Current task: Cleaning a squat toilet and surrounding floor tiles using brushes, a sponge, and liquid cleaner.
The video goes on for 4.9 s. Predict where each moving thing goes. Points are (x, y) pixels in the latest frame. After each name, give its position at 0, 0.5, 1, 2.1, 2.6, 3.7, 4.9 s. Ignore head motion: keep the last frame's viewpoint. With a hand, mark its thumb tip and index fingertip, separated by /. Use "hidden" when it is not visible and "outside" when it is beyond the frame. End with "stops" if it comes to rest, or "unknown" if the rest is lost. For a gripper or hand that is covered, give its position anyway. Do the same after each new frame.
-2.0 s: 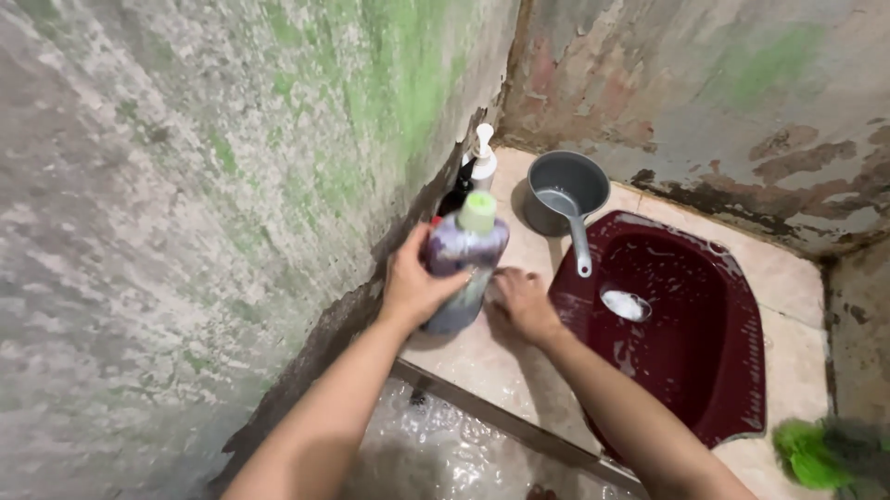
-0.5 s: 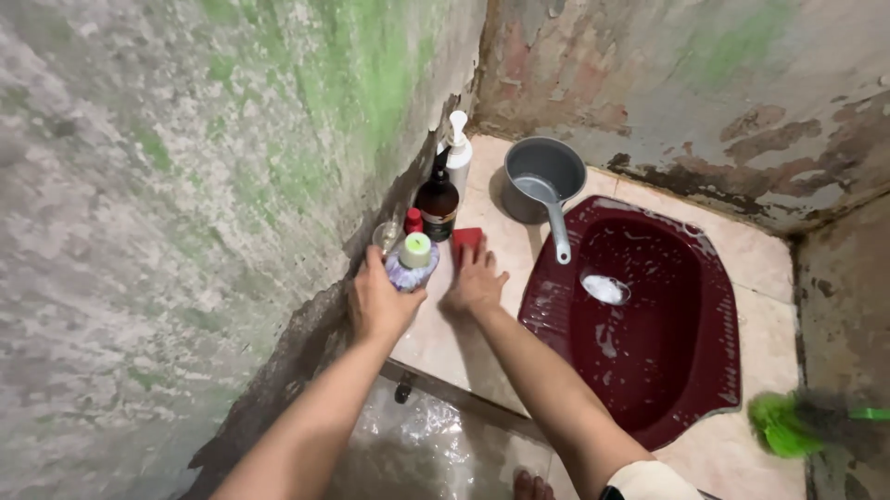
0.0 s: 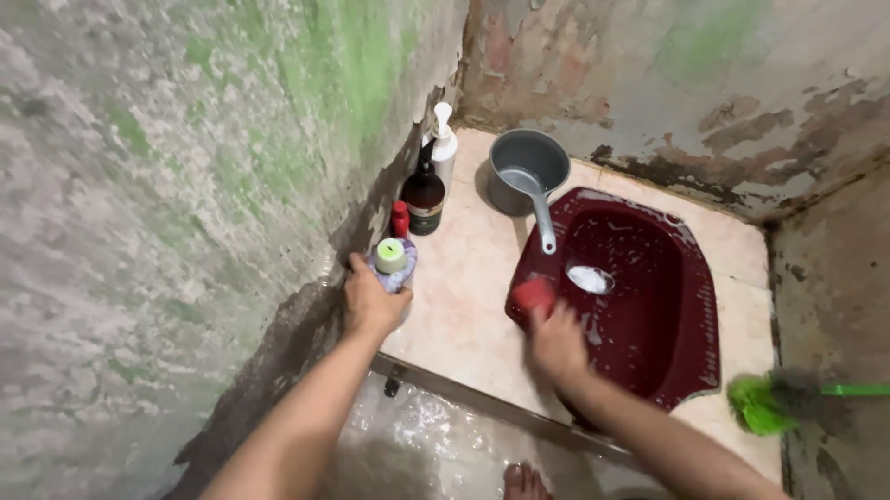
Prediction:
red scrub brush: (533, 299) (535, 294) (512, 311) (574, 209) (569, 186) (732, 213) (732, 235)
gray water dipper: (528, 169) (528, 169) (528, 169) (504, 228) (496, 184) hidden (448, 269)
left hand: (409, 286)/(363, 257) (414, 295)/(367, 275) (487, 333)/(460, 341) (501, 285)/(484, 278) (487, 245)/(476, 231) unknown
right hand: (531, 322)/(536, 314) (525, 316)/(526, 327) (540, 338)/(533, 308) (569, 239)/(572, 215) (562, 213)/(565, 190) (704, 220)/(731, 210) (705, 245)/(728, 235)

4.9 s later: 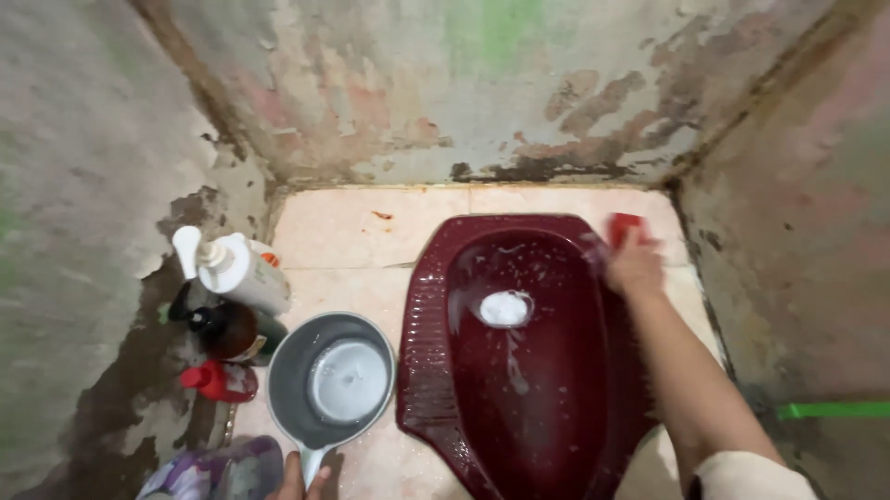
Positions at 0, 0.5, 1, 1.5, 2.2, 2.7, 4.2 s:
red scrub brush: (626, 232) (368, 263) (410, 324) (412, 393) (409, 425) (384, 494) (285, 284)
gray water dipper: (331, 381) (326, 377) (326, 375) (315, 377) (272, 403) (274, 482) (328, 425)
left hand: (324, 467)/(305, 451) (316, 460)/(302, 443) (330, 454)/(300, 438) (326, 443)/(311, 432) (300, 462)/(279, 423) outside/(290, 498) outside
right hand: (601, 254)/(622, 232) (384, 279)/(371, 259) (420, 357)/(411, 320) (429, 438)/(422, 392) (420, 463)/(417, 416) outside/(393, 497) (313, 291)/(308, 260)

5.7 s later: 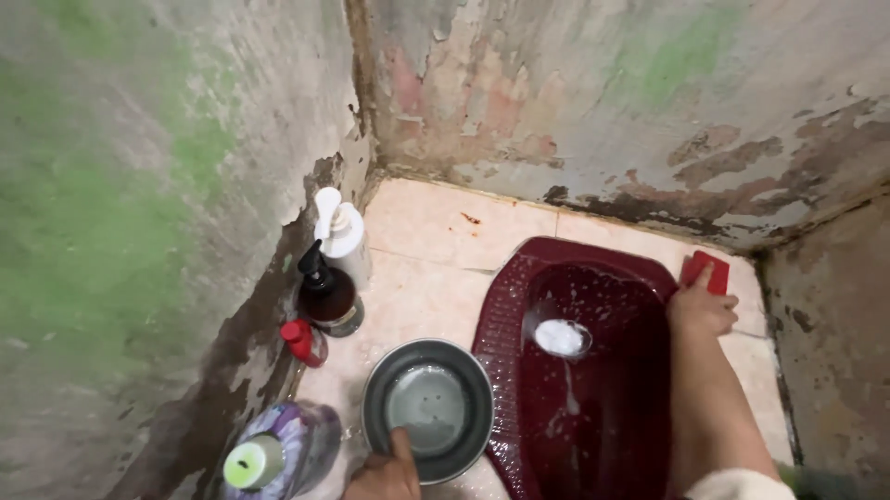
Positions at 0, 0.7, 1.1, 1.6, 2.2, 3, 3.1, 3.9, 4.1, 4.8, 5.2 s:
red scrub brush: (706, 274) (760, 329) (758, 363) (488, 352) (478, 385) (445, 303) (396, 347) (405, 307) (449, 265) (426, 297) (423, 254)
gray water dipper: (427, 410) (418, 407) (426, 399) (401, 468) (436, 408) (393, 477) (389, 468) (380, 463) stops
white pump bottle: (343, 242) (343, 242) (343, 242) (343, 242) (343, 242) (343, 242) (343, 242) (343, 242) (354, 255) (391, 301) (375, 275)
left hand: (397, 455)/(384, 428) (405, 489)/(378, 421) (419, 480)/(388, 418) outside outside/(311, 489) outside outside (393, 270)/(360, 230) (347, 218)/(345, 190) (398, 258)/(366, 207) (377, 249)/(353, 223)
right hand: (683, 273)/(713, 257) (731, 323)/(772, 327) (725, 370)/(768, 350) (492, 386)/(494, 348) (459, 426)/(461, 386) (446, 343)/(447, 299) (431, 374)/(420, 335) (411, 330)/(397, 286) (450, 310)/(444, 258) (422, 303)/(439, 259) (401, 294)/(433, 242)

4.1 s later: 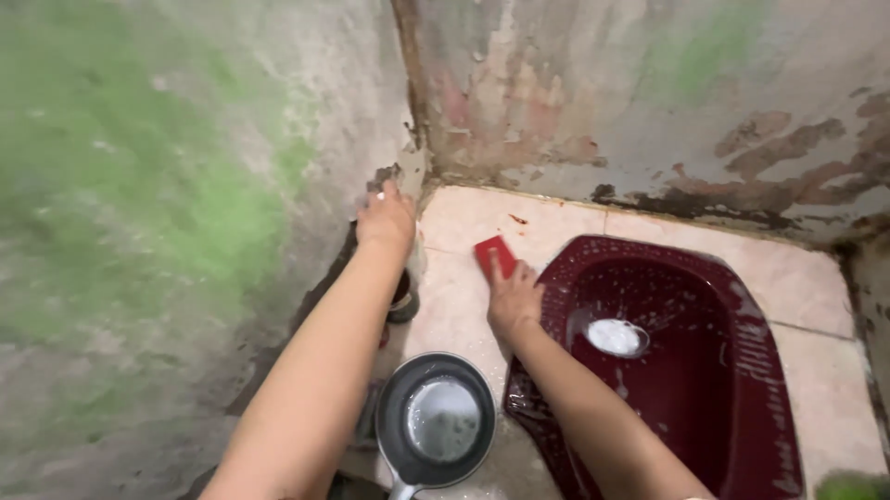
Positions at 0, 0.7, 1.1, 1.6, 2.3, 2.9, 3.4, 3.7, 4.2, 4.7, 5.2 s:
red scrub brush: (495, 258) (473, 284) (466, 243) (477, 278) (475, 289) (502, 271) (508, 263) (491, 267) (472, 267) (484, 279) (480, 232)
white pump bottle: (414, 249) (446, 290) (434, 271) (441, 269) (442, 276) (445, 276) (475, 277) (470, 271) (443, 279) (446, 275) (436, 282)
left hand: (406, 219)/(405, 196) (447, 250)/(421, 209) (432, 245)/(413, 226) (434, 249)/(415, 216) (446, 260)/(420, 232) (452, 267)/(423, 230) (482, 276)/(470, 205) (470, 239)/(442, 213) (448, 264)/(427, 225) (448, 261)/(436, 214) (405, 193)/(406, 188)
right hand: (497, 298)/(491, 252) (470, 289)/(484, 252) (448, 277)/(474, 232) (471, 299)/(484, 262) (477, 290)/(484, 269) (490, 296)/(510, 259) (505, 300)/(502, 255) (496, 271)/(502, 245) (471, 272)/(485, 236) (481, 300)/(487, 265) (492, 263)/(483, 234)

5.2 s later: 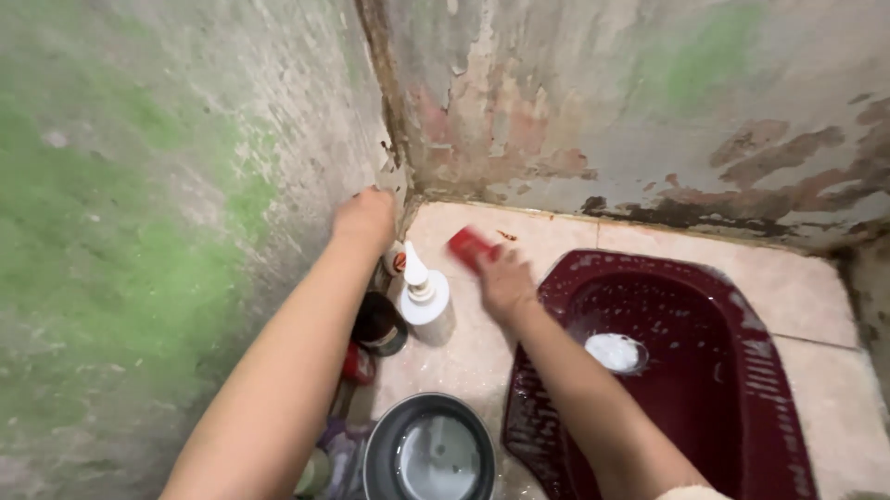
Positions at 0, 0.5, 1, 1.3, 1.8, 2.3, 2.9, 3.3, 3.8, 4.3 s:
red scrub brush: (471, 249) (537, 223) (511, 245) (504, 244) (471, 256) (490, 267) (445, 307) (411, 330) (442, 366) (470, 294)
white pump bottle: (426, 306) (430, 305) (436, 282) (430, 222) (406, 213) stops
brown pump bottle: (378, 324) (378, 324) (378, 324) (378, 324) (378, 324) (383, 320) (386, 272) stops
small red bottle: (357, 364) (357, 364) (357, 364) (357, 364) (357, 364) (357, 364) (325, 350) (359, 368) (373, 343) (372, 343)
left hand: (387, 209)/(388, 203) (406, 308)/(403, 272) (455, 244)/(450, 234) (437, 181)/(419, 173) (414, 196)/(414, 168) (379, 290)/(380, 285) (391, 300)/(387, 293) (362, 350)/(365, 338) (367, 337)/(368, 333) (373, 324)/(364, 316)
right hand: (486, 283)/(475, 251) (536, 259)/(539, 216) (512, 283)/(513, 238) (509, 282)/(506, 238) (487, 290)/(470, 251) (502, 310)/(491, 259) (474, 332)/(443, 309) (419, 360)/(406, 325) (463, 394)/(436, 363) (471, 314)/(473, 299)

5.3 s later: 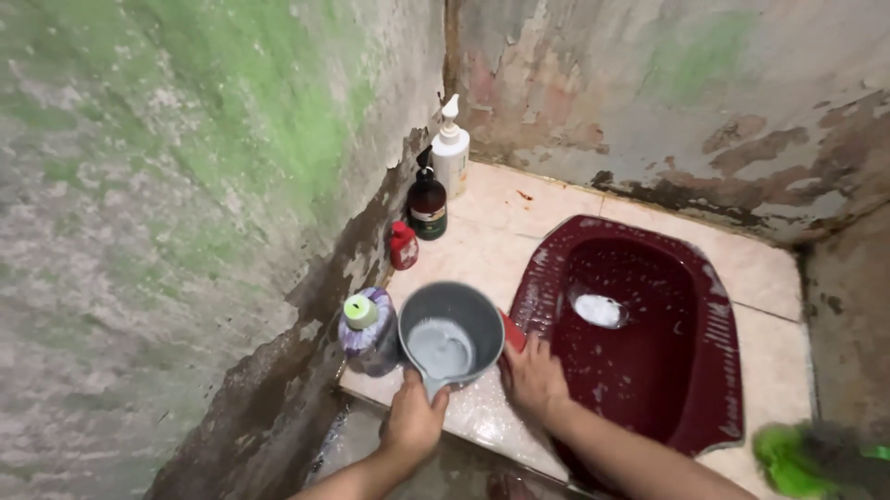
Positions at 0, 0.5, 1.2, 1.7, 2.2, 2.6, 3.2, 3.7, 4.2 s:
purple cleaner bottle with green cap: (369, 331) (369, 331) (369, 331) (369, 331) (348, 333) (359, 289) (345, 266) (374, 270) (390, 292)
red scrub brush: (512, 333) (473, 287) (565, 241) (483, 356) (402, 317) (382, 388) (399, 313) (425, 420) (515, 366)
gray water dipper: (451, 333) (490, 385) (506, 295) (506, 248) stops
left hand: (446, 390)/(419, 375) (456, 449)/(433, 416) (503, 348)/(492, 324) (416, 351)/(397, 367) (364, 349)/(332, 334) (372, 302)/(334, 286) (357, 281)/(323, 267) (387, 283)/(356, 268) (405, 314)/(368, 288)
right hand: (508, 357)/(512, 326) (475, 324)/(469, 285) (559, 261)/(577, 232) (484, 380)/(487, 336) (409, 353)/(399, 316) (389, 415)/(376, 379) (401, 340)/(399, 313) (453, 446)/(420, 411) (521, 400)/(517, 361)

